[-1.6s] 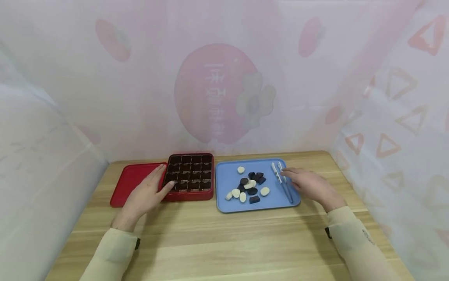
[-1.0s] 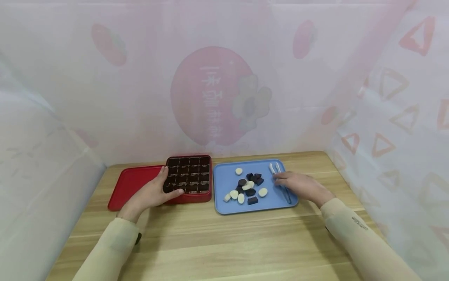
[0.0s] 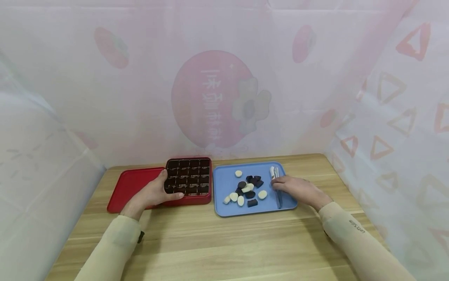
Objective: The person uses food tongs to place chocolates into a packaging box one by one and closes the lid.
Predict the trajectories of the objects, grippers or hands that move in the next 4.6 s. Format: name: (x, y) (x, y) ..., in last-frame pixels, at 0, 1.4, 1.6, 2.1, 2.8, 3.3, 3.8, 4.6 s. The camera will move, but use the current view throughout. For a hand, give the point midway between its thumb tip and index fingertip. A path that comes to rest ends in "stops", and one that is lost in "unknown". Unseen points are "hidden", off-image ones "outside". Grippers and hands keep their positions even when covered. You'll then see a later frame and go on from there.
small food tongs: (277, 186) (272, 172) (270, 176) (268, 183) (262, 177) (240, 172) (218, 174) (206, 180)
oval white chocolate: (262, 194) (262, 194) (262, 194) (262, 194) (255, 186) (233, 180) (212, 183) (202, 190)
right hand: (267, 186) (268, 167) (265, 172) (261, 181) (256, 175) (234, 170) (212, 172) (199, 176)

